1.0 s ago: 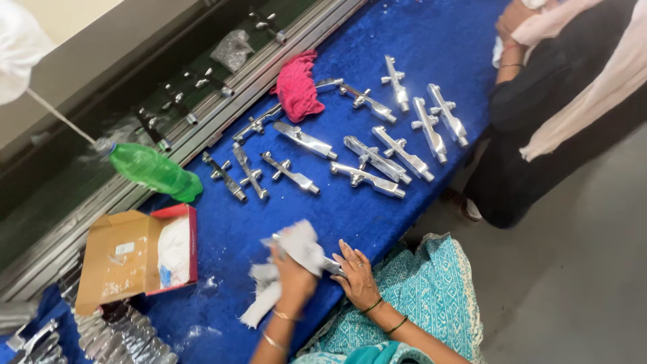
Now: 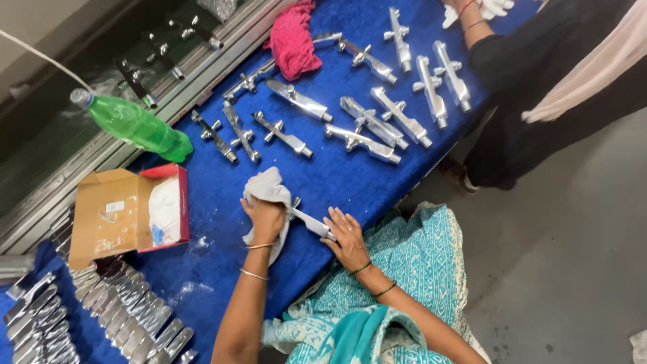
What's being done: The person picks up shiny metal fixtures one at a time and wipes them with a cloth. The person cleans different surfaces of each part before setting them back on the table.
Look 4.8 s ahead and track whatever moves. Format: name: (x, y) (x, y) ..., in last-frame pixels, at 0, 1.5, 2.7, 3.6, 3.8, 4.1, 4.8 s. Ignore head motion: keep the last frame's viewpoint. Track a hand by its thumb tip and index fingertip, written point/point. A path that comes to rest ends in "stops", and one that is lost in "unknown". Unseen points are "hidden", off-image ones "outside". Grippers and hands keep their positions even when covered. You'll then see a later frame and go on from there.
light grey wiping cloth: (268, 197) (295, 195) (269, 213) (298, 216) (285, 205) (299, 220) (282, 227)
chrome tap fixture: (306, 219) (321, 220) (315, 211) (326, 240) (317, 233) (326, 241) (314, 245)
left hand: (288, 203)/(280, 184) (309, 206)/(297, 186) (279, 219)/(273, 201) (318, 241)/(306, 218) (304, 224)/(294, 203) (312, 232)/(307, 211) (306, 238)/(299, 217)
right hand: (322, 241)/(325, 218) (337, 242)/(337, 222) (346, 226)/(344, 209) (345, 258)/(355, 252) (341, 256)/(354, 250) (344, 259)/(354, 254) (329, 261)/(338, 256)

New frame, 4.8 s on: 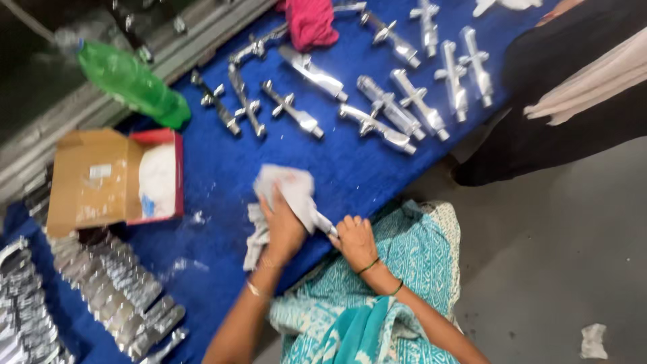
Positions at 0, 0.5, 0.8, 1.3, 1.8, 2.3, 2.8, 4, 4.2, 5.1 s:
light grey wiping cloth: (285, 197) (283, 195) (269, 186) (227, 195) (263, 201) (288, 177) (304, 171) (335, 162) (339, 165) (314, 211)
chrome tap fixture: (317, 219) (315, 217) (305, 211) (295, 198) (310, 194) (318, 209) (335, 205) (362, 197) (365, 196) (317, 162)
left hand: (310, 212)/(304, 188) (308, 210)/(300, 186) (288, 196)/(280, 174) (238, 206)/(233, 190) (268, 202)/(263, 187) (291, 174)/(283, 159) (314, 169)/(306, 151) (340, 171)/(333, 153) (348, 174)/(342, 155) (323, 201)/(324, 187)
right hand: (331, 236)/(340, 232) (328, 234)/(336, 228) (326, 236)/(336, 232) (312, 231)/(319, 207) (326, 211)/(324, 216) (321, 240)/(331, 222) (338, 241)/(347, 223) (359, 238)/(367, 226) (360, 238)/(367, 225) (338, 186)/(326, 190)

